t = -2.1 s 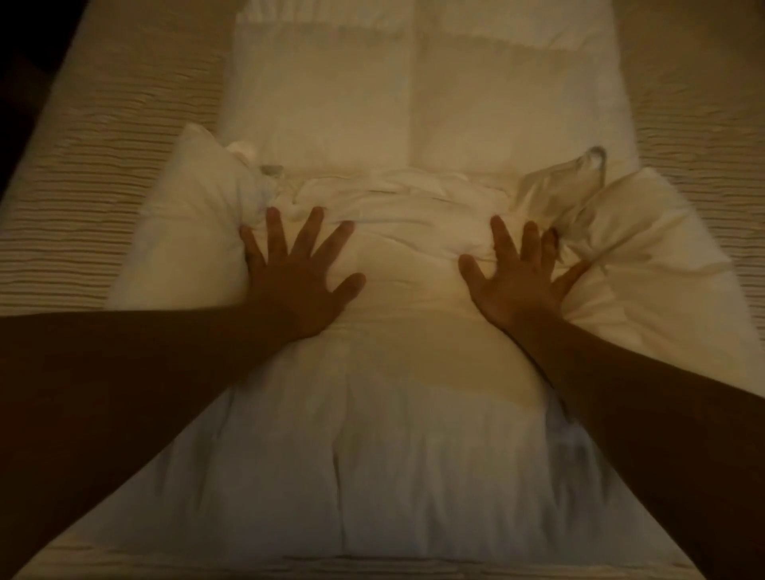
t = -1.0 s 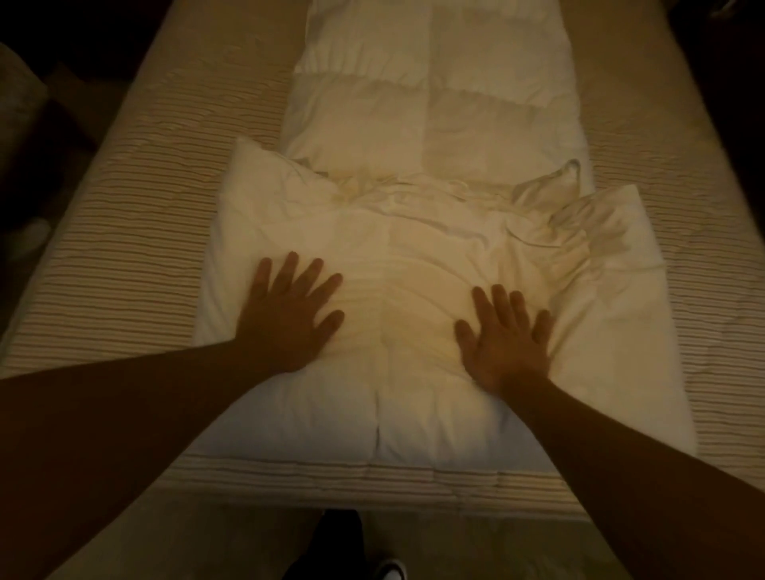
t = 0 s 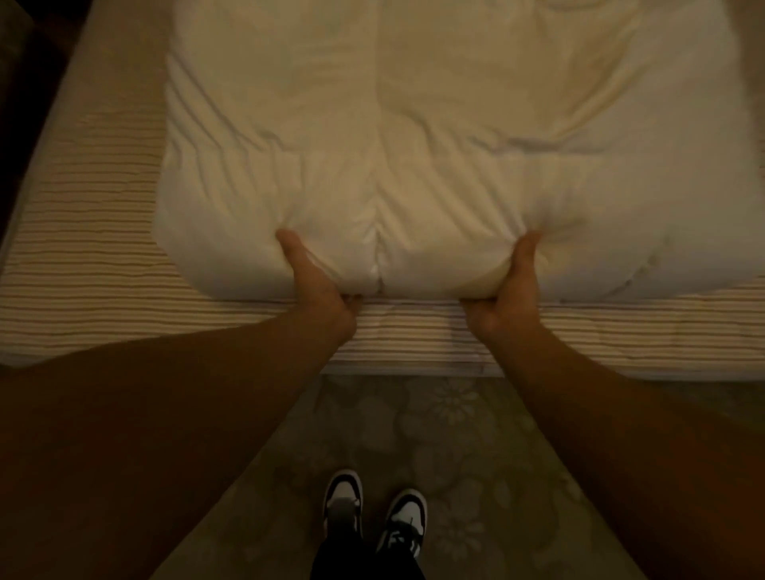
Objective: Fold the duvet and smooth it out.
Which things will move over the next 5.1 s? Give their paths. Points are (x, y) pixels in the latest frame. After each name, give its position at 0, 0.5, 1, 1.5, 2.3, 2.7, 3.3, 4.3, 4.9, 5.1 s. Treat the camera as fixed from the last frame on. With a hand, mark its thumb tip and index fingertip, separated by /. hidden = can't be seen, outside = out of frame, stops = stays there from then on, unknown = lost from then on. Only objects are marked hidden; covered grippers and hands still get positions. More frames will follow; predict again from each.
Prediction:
white quilted duvet: (442, 120) (425, 148) (436, 235) (428, 182) (430, 36) (430, 84) (415, 109) (450, 115) (433, 161) (435, 156)
left hand: (289, 230)/(329, 251) (259, 293)/(278, 318) (253, 411)/(278, 421) (337, 343)/(352, 354) (355, 110)/(301, 11) (363, 155)/(344, 75) (339, 216)/(328, 170) (367, 180)/(354, 179) (375, 145)/(355, 120) (395, 131)/(379, 103)
right hand: (522, 234)/(492, 238) (526, 281)/(520, 287) (559, 406)/(547, 405) (531, 344)/(550, 314) (500, 107)/(546, 6) (467, 147)/(491, 75) (478, 226)/(502, 174) (531, 190)/(537, 161) (494, 152)/(514, 125) (490, 139)/(511, 113)

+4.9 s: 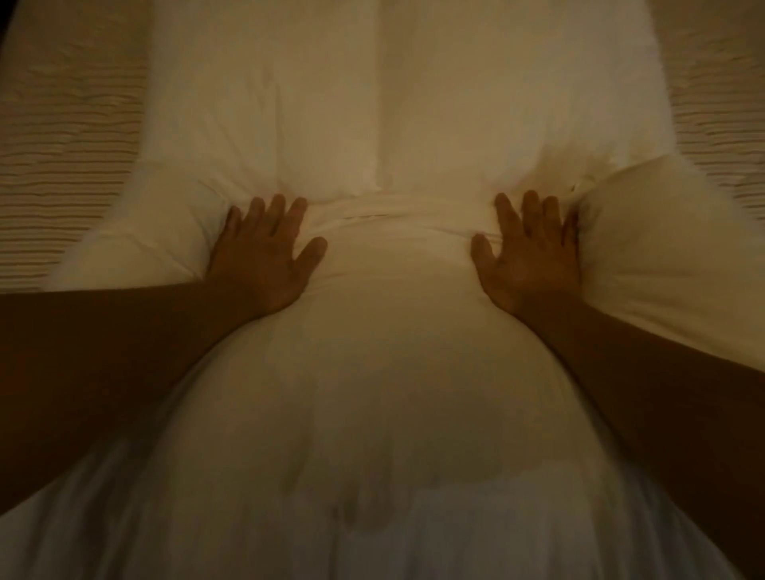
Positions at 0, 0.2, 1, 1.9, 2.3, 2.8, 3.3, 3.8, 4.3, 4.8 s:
white quilted duvet: (400, 251) (400, 251) (390, 273) (349, 95) stops
left hand: (321, 241)/(300, 200) (342, 232)/(323, 188) (288, 238)/(266, 191) unknown
right hand: (477, 240)/(503, 199) (470, 231)/(498, 190) (480, 253)/(522, 212) unknown

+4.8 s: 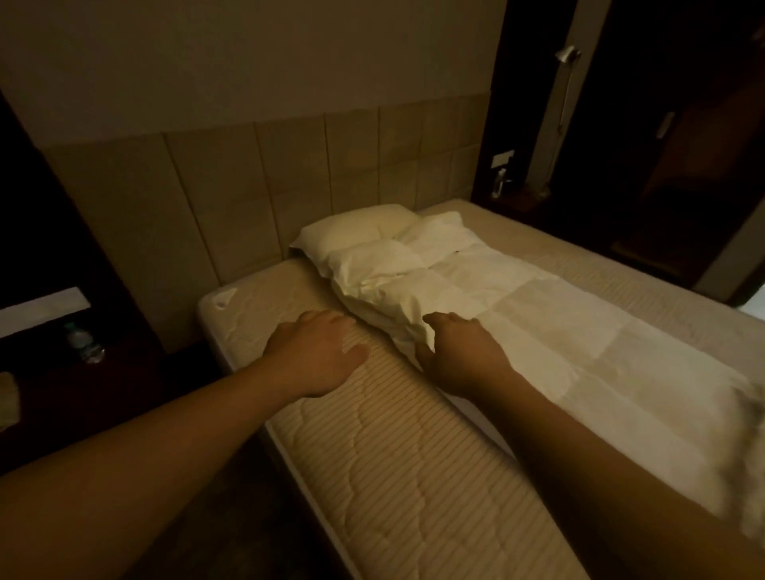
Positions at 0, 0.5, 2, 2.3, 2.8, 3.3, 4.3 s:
white quilted duvet: (556, 347) (556, 347) (487, 346) (471, 336) (475, 338) (481, 335) (480, 326)
left hand: (372, 342)/(355, 310) (371, 249)/(365, 246) (385, 264)/(394, 258) (370, 253)/(368, 245) (378, 255)/(379, 260) (373, 257)/(367, 271) (374, 246)/(372, 254)
right hand: (415, 340)/(422, 322) (405, 256)/(417, 246) (393, 301)/(411, 293) (396, 274)/(404, 276) (407, 262)/(407, 266) (395, 252)/(403, 258) (389, 242)/(387, 246)

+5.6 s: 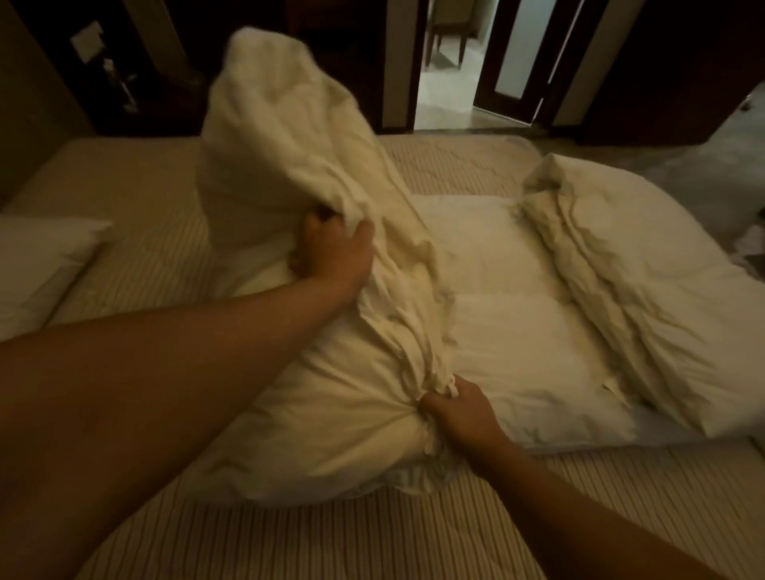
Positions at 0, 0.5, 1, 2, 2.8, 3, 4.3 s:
white quilted duvet: (442, 305) (477, 311) (434, 289) (385, 285) (399, 323) (419, 326) (668, 303)
left hand: (369, 215)/(350, 214) (418, 322)/(403, 283) (393, 304)/(372, 254) (347, 265)/(319, 239) (286, 386)/(266, 358) (247, 386)/(208, 413) (664, 253)/(614, 243)
right hand: (420, 395)/(419, 381) (448, 328)/(472, 314) (393, 279)/(401, 264) (374, 261)/(400, 240) (368, 388)/(389, 353) (416, 403)/(447, 374) (721, 325)/(712, 298)

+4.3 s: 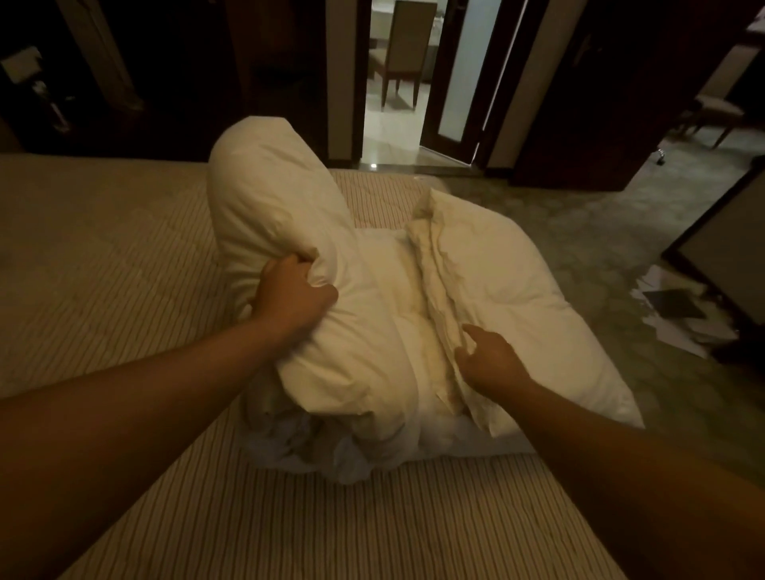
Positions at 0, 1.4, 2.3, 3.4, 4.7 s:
white quilted duvet: (394, 329) (581, 318) (572, 279) (492, 266) hidden
left hand: (341, 287)/(327, 278) (649, 353)/(615, 349) (600, 313)/(580, 277) (508, 290)/(481, 300) unknown
right hand: (457, 349)/(466, 326) (640, 359)/(618, 340) (565, 270)/(562, 247) (486, 238)/(471, 238) unknown

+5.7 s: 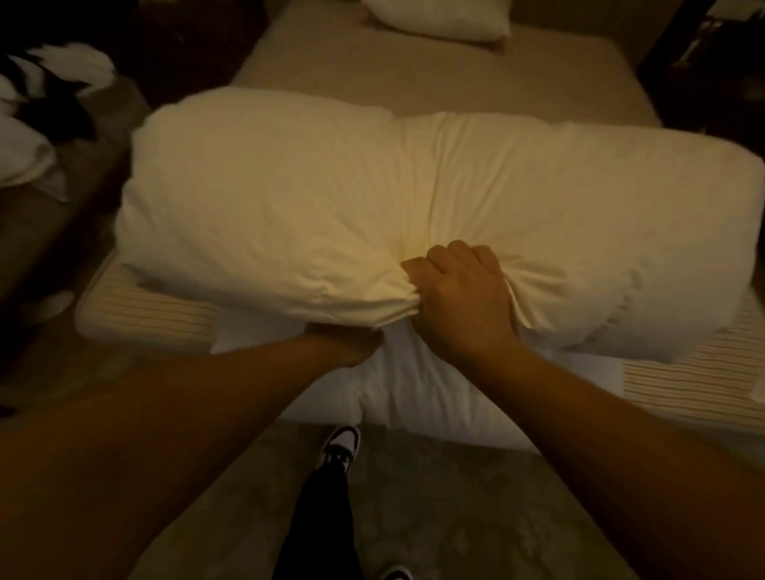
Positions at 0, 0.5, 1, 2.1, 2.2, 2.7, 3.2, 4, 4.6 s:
white quilted duvet: (424, 257) (423, 254) (431, 296) (433, 283) (432, 282) (430, 277) (417, 282) stops
right hand: (431, 298)/(420, 278) (482, 303)/(462, 279) (387, 456)/(393, 401) (426, 277)/(468, 250) (423, 278)/(464, 252) (382, 274)/(421, 265) (271, 306)/(326, 300) (98, 193)/(177, 209) (237, 275)/(267, 351)

